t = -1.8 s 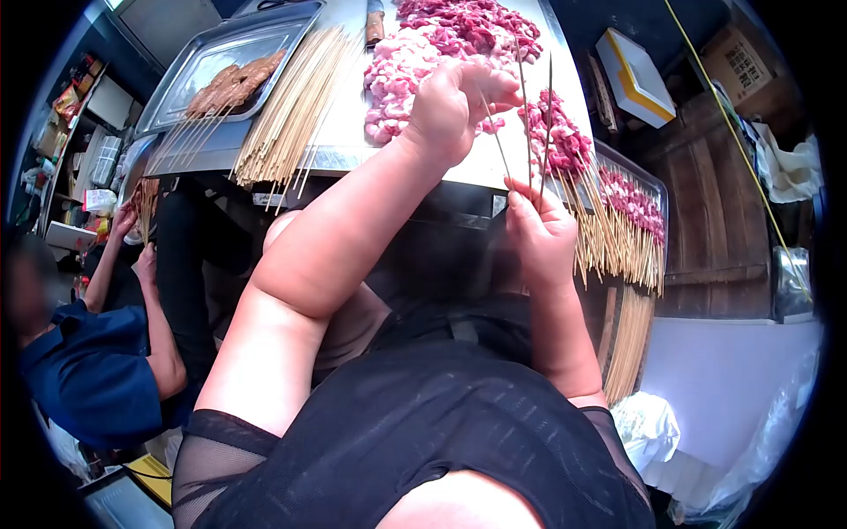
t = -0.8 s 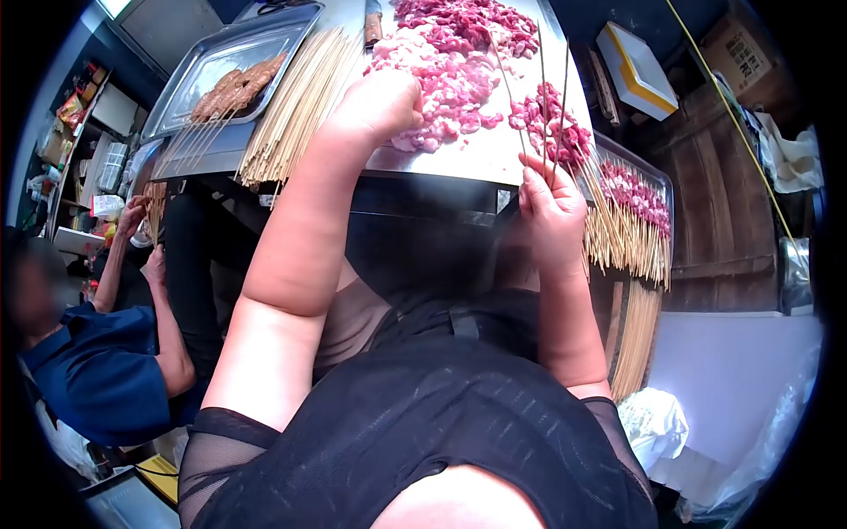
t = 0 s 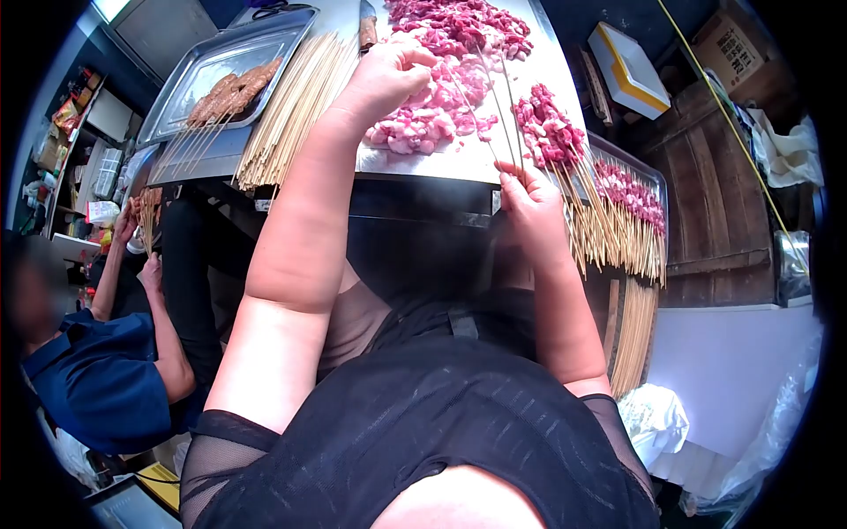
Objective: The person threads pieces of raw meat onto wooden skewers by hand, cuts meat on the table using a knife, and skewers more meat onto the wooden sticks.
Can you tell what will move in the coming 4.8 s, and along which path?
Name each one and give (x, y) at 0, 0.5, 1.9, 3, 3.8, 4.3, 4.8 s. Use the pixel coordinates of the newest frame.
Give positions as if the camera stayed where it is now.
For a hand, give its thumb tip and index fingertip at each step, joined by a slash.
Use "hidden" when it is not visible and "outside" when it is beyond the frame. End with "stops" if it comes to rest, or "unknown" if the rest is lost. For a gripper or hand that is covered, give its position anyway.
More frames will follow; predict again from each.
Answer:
wooden skewer: (476, 122) (487, 124) (482, 116) (501, 119) stops
wooden skewer: (500, 111) (512, 117) (510, 107) (529, 112) (520, 113) (523, 111) (528, 110)
wooden skewer: (513, 114) (527, 120) (527, 115) (546, 117) (538, 123) (540, 117) (544, 117)
pale fatty meat piece: (429, 58) (425, 60) (444, 44) (474, 62) (471, 53) (482, 61) (480, 58)
left hand: (433, 72)/(436, 60) (415, 82)/(428, 61) (428, 38)/(457, 41) (483, 62)/(507, 76) (456, 46)/(473, 49) (477, 58)/(494, 64) (470, 58)/(483, 56)
right hand: (504, 177)/(496, 167) (513, 182)/(505, 170) (511, 183)/(502, 169) (523, 178)/(514, 164) stops

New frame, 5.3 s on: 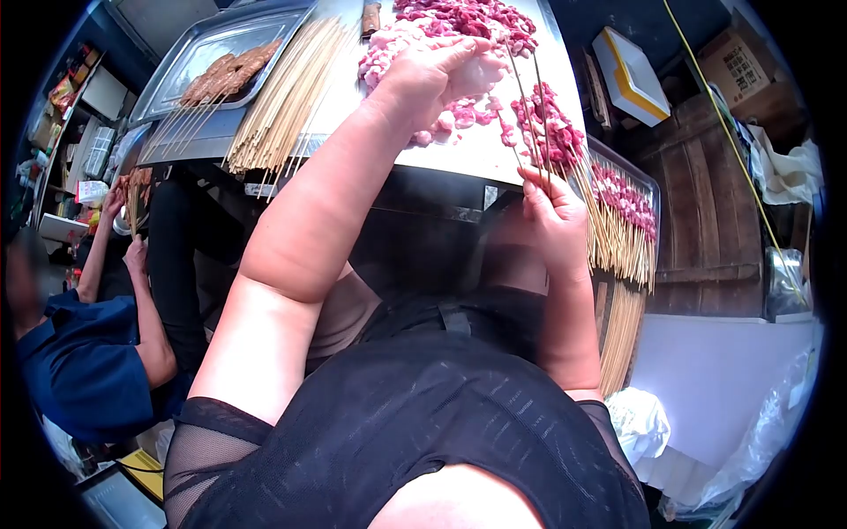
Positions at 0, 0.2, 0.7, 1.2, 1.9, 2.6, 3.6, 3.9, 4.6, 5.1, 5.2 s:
wooden skewer: (503, 122) (503, 121) (499, 117) (520, 90) (510, 110) (513, 108) (521, 111) (523, 112) (486, 113) stops
wooden skewer: (525, 111) (530, 110) (527, 104) (551, 91) (541, 109) (544, 106) (553, 106) (555, 107) (517, 109) stops
wooden skewer: (544, 119) (546, 118) (543, 115) (564, 100) (555, 119) (556, 125) (564, 123) (568, 124) (529, 119) stops
pale fatty meat piece: (490, 53) (493, 54) (497, 56) (512, 68) hidden hidden hidden hidden hidden hidden hidden
red meat piece: hidden hidden hidden hidden hidden hidden hidden hidden (462, 38) (446, 25) (449, 26)
left hand: (469, 42)/(487, 46) (470, 48)/(490, 50) (479, 50)/(499, 53) (499, 70)/(505, 73) (454, 39)/(465, 52) (416, 34)/(427, 20) (464, 57)/(446, 49) (459, 65)/(447, 63) (452, 35)/(467, 43) stops
right hand: (528, 184)/(521, 170) (524, 183)/(518, 168) (515, 177)/(505, 163) (528, 157)/(518, 142) (528, 177)/(518, 165) (529, 179)/(521, 166) (536, 179)/(526, 165) (538, 184)/(528, 170) (507, 184)/(498, 172) (517, 186)/(508, 173) (518, 188)/(510, 175)

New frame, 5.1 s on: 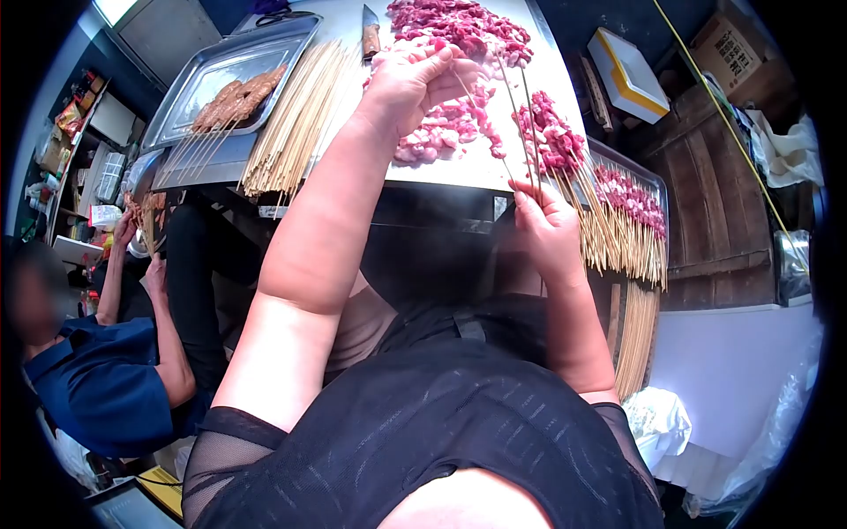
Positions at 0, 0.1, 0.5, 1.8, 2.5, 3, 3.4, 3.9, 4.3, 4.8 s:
wooden skewer: (487, 127) (489, 128) (495, 126) (503, 116) (480, 130) (496, 118) (484, 133) (508, 124) (490, 123) (490, 131)
wooden skewer: (516, 119) (517, 120) (526, 118) (534, 106) (505, 116) (534, 108) (510, 119) (550, 118) (532, 119) (536, 129)
wooden skewer: (532, 130) (531, 131) (542, 129) (550, 114) (516, 126) (547, 121) (521, 132) (562, 128) (541, 129) (543, 140)
red meat piece: (441, 45) (443, 46) (454, 48) (486, 64) (467, 56) (474, 61) hidden hidden hidden hidden
left hand: (447, 49)/(460, 54) (449, 49)/(462, 54) (446, 45)/(461, 49) (484, 72)/(507, 74) (469, 66)/(484, 70) (437, 46)/(498, 64) (459, 64)/(489, 76) (481, 64)/(504, 68) (469, 60)/(480, 55) (453, 46)/(464, 44)
right hand: (520, 195)/(511, 183) (522, 197)/(513, 185) (526, 195)/(516, 183) (523, 176)/(511, 166) (501, 193)/(494, 178) (523, 190)/(515, 175) (503, 195)/(498, 181) (530, 194)/(517, 180) (521, 199)/(508, 186) (520, 206)/(511, 194)

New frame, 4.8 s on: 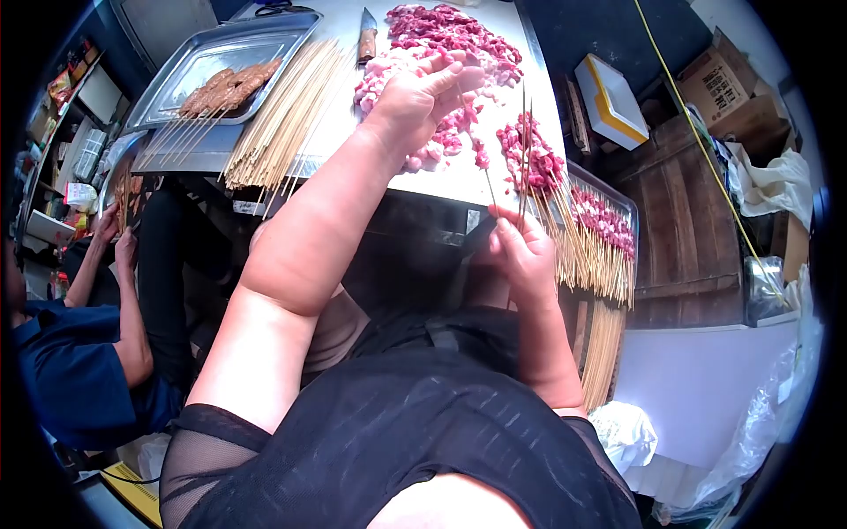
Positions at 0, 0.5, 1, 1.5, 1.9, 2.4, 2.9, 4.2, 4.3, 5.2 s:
wooden skewer: (478, 145) (476, 143) (488, 141) (485, 134) (473, 137) (475, 128) (485, 130) (505, 133) (538, 127) (534, 160)
wooden skewer: (523, 148) (517, 146) (529, 140) (532, 134) (512, 139) (520, 139) (532, 139) (579, 131) (583, 131) (477, 250)
wooden skewer: (528, 159) (522, 156) (535, 151) (537, 144) (516, 149) (520, 149) (532, 149) (581, 144) (585, 144) (480, 258)
left hand: (453, 61)/(463, 59) (444, 60)/(457, 59) (460, 69)/(477, 74) (465, 73)/(482, 87) (466, 71)/(480, 82) (440, 55)/(475, 74) (474, 86)/(490, 94) (497, 91)/(498, 111) (466, 66)/(471, 77) (441, 112)/(435, 94)
right hand: (501, 220)/(492, 208) (503, 219)/(494, 205) (509, 215)/(501, 201) (506, 203)/(496, 190) (496, 211)/(492, 192) (491, 207)/(487, 187) (503, 210)/(498, 191) (530, 214)/(521, 196) (564, 215)/(567, 187) (476, 299)/(456, 309)

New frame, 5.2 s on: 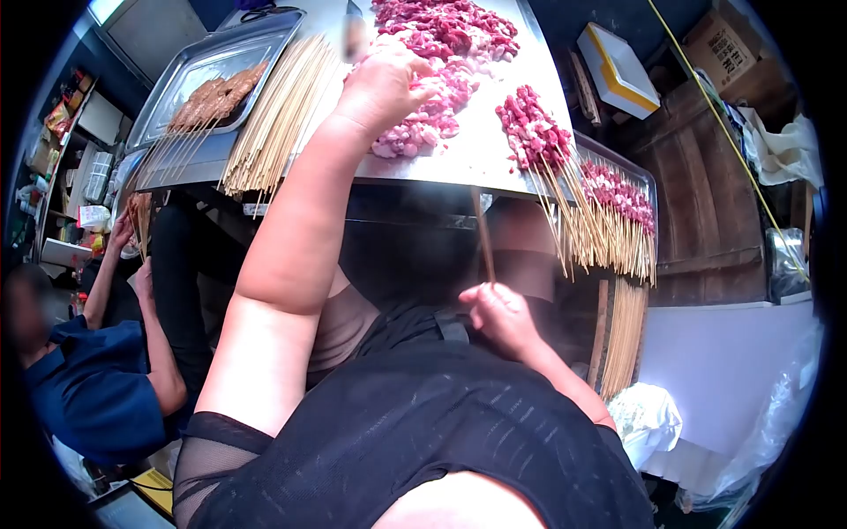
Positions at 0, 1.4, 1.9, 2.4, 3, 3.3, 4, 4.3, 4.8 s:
wooden skewer: (482, 235) (416, 114) (420, 120) (428, 122) (452, 105) (453, 120) (445, 130) stops
wooden skewer: (486, 243) (454, 108) (461, 114) (465, 111) (496, 95) (492, 107) (482, 120) stops
pink meat piece: hidden (385, 39) (380, 43) (392, 49) (411, 41) (418, 49) (412, 65) (421, 65) (412, 69)
left hand: (430, 94)/(422, 76) (369, 43)/(393, 39) (366, 43)/(387, 40) (382, 48)/(405, 50) (394, 39)/(435, 53) (409, 48)/(440, 69) (405, 47)/(421, 49) (410, 53)/(430, 56) (398, 45)/(420, 49)
right hand: (483, 287)/(464, 298) (466, 193)/(457, 182) (468, 202)/(459, 191) (471, 195)/(462, 184) (484, 185)/(482, 170) (487, 197)/(486, 181) stops

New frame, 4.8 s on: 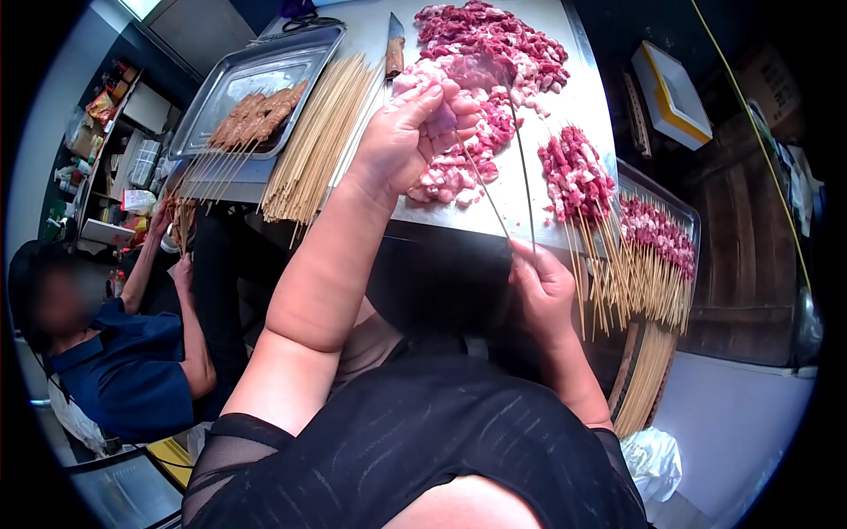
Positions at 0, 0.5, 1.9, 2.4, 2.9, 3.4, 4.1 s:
wooden skewer: (482, 180) (492, 173) (463, 179) (528, 152) (515, 171) (472, 165) (498, 174)
wooden skewer: (523, 167) (540, 162) (522, 155) (589, 160) (574, 163) (532, 159) (541, 161)
pink meat piece: (445, 116) (461, 105) (443, 114) hidden hidden hidden hidden
left hand: (429, 89)/(454, 92) (430, 92)/(475, 98) (426, 105)/(447, 106) (480, 183)/(465, 185) (468, 116)/(471, 113) (418, 85)/(449, 87) (483, 120)/(504, 127)
right hand: (517, 259)/(512, 243) (518, 252)/(514, 235) (491, 252)/(477, 236) (538, 237)/(531, 215) (528, 248)/(522, 227) (511, 256)/(504, 238) (515, 248)/(510, 229)

